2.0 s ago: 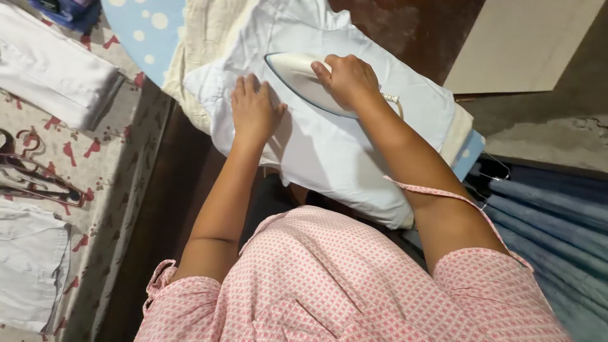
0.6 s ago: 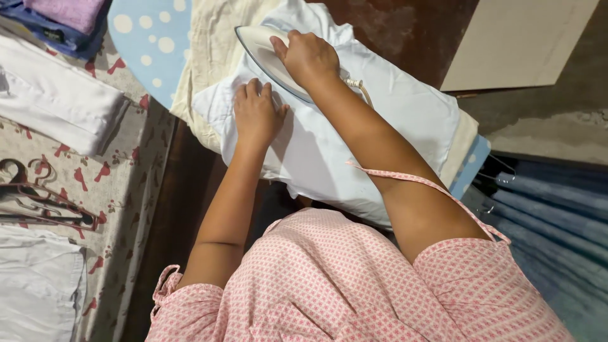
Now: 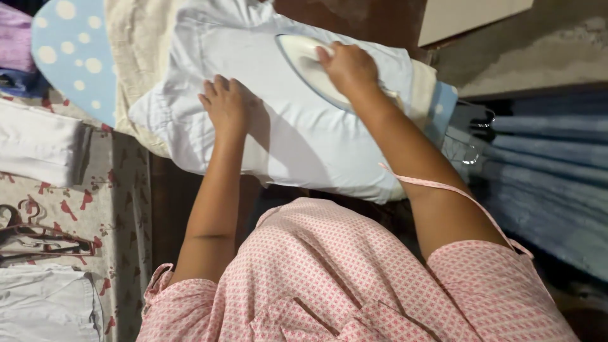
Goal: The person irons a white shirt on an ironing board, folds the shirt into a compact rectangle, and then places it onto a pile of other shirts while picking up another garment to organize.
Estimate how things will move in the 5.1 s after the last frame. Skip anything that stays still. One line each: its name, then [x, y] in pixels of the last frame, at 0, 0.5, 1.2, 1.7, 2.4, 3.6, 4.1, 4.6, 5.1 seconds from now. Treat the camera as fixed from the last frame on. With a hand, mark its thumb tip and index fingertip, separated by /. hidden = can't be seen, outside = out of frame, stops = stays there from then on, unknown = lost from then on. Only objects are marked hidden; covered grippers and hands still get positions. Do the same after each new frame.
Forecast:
white electric iron: [325, 71] [432, 125] [488, 161] [481, 156] [492, 157] [490, 160] [493, 162] [496, 164] [498, 163]
left hand: [255, 101]/[232, 82] [313, 118]/[305, 83] [380, 159]/[393, 130] [415, 172]/[428, 150] [458, 160]/[461, 154] [458, 160]/[460, 156] [460, 163]/[468, 157] [468, 166]/[469, 161] [467, 165]/[472, 159]
right hand: [318, 50]/[333, 53] [431, 98]/[432, 110] [499, 135]/[486, 145] [489, 133]/[467, 143] [479, 146]/[473, 147] [476, 147]/[475, 144] [476, 150]/[470, 151] [497, 156]/[487, 154] [498, 152]/[485, 151]

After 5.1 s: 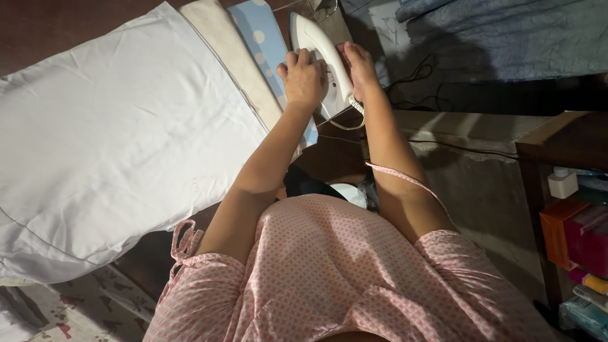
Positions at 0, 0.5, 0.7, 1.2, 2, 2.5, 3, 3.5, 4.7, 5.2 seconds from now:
white electric iron: [323, 66] [322, 63] [317, 61] [298, 72] [271, 96] stops
white shirt with round badge: [116, 144] [116, 144] [116, 144] [116, 144] [116, 144] [116, 144] [122, 168] [115, 149] [78, 143] [71, 155]
left hand: [320, 79]/[321, 70] [323, 72]/[320, 69] [306, 77]/[302, 64] [212, 135]/[194, 118] [121, 218]/[90, 212] [66, 241]/[25, 255] [50, 260]/[45, 253] [24, 254]/outside outside outside
right hand: [347, 44]/[338, 49] [337, 44]/[331, 47] [329, 42]/[330, 39] [309, 57]/[323, 38] [162, 209]/[131, 195] [157, 195]/[120, 207] [171, 189]/[133, 190] [242, 144]/[230, 137] [102, 165]/[88, 160] [55, 191]/[51, 193]

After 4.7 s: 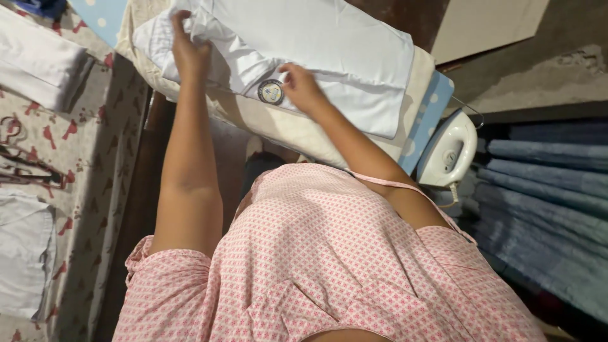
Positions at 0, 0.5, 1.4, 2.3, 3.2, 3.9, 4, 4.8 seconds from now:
white shirt with round badge: [285, 59] [282, 63] [290, 57] [308, 71] [298, 82] [289, 99] [289, 99] [292, 92]
left hand: [206, 43]/[188, 14] [195, 41]/[202, 30] [234, 51]/[222, 16] outside [229, 36]/[215, 34] [203, 78]/[195, 79] [200, 85]/[188, 84] [232, 58]/[212, 27]
right hand: [289, 86]/[285, 75] [258, 74]/[255, 73] [251, 86]/[270, 51] [337, 20]/[342, 13] [414, 107]/[414, 100] [397, 135]/[396, 128] [397, 136]/[395, 129] [243, 85]/[255, 49]

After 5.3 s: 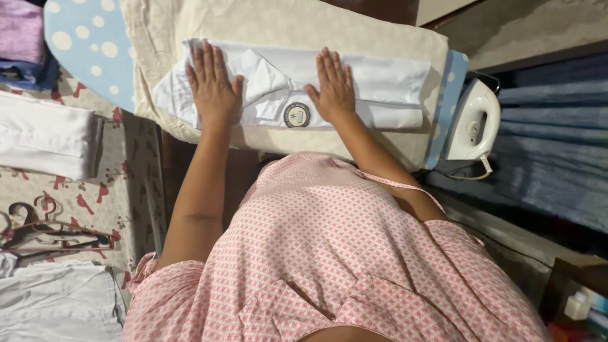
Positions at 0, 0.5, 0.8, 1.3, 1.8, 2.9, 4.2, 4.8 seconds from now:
white shirt with round badge: [295, 87] [295, 87] [296, 96] [302, 96] [307, 100] [264, 88] [265, 86] [259, 86]
left hand: [241, 75]/[213, 46] [250, 80]/[225, 51] [331, 107]/[319, 70] [372, 147]/[369, 110] [344, 120]/[343, 103] [217, 87]/[205, 56] [209, 50]/[199, 54] [193, 83]/[188, 99]
right hand: [306, 85]/[321, 54] [392, 92]/[419, 71] [414, 99]/[436, 100] [418, 101]/[432, 96] [409, 77]/[415, 51] [300, 75]/[303, 64] [313, 53]/[319, 52] [299, 79]/[304, 61]

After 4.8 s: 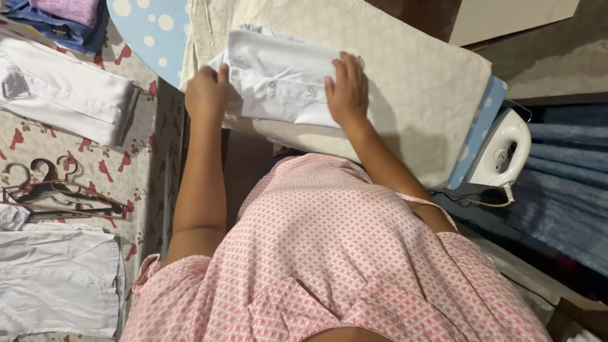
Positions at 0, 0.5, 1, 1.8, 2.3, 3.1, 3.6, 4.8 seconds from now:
white shirt with round badge: [288, 79] [281, 81] [284, 79] [281, 79] [264, 77] [375, 73] [344, 93] [350, 91]
left hand: [225, 64]/[217, 79] [233, 91]/[223, 99] [286, 89]/[277, 57] [349, 130]/[342, 89] [325, 90]/[314, 75] [335, 47]/[351, 33] [298, 86]/[286, 78] [324, 115]/[311, 74]
right hand: [328, 77]/[336, 60] [310, 94]/[327, 65] [304, 95]/[324, 63] [343, 90]/[352, 86] [371, 68]/[336, 73] [442, 94]/[426, 70] [402, 93]/[404, 83] [348, 118]/[383, 83]

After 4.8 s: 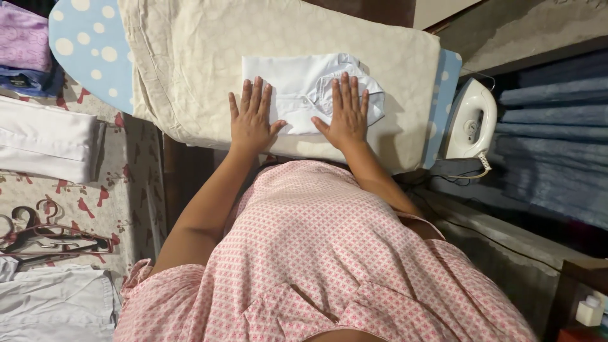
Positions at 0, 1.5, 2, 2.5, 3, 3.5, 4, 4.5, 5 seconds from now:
white shirt with round badge: [309, 93] [317, 108] [293, 134] [213, 178] [137, 235] [150, 212] [178, 190] [167, 207] [151, 233]
left hand: [288, 122]/[267, 85] [270, 117]/[267, 116] [244, 162]/[235, 152] [179, 231]/[163, 220] [129, 293]/[129, 285] [177, 253]/[172, 248] [209, 222]/[210, 220] [196, 237]/[187, 242] [180, 248]/[156, 246]
right hand: [313, 119]/[338, 80] [366, 110]/[364, 102] [334, 120]/[326, 104] [243, 149]/[231, 134] [141, 205]/[134, 195] [139, 195]/[133, 187] [163, 178]/[158, 172] [152, 190]/[140, 176] [169, 243]/[158, 226]

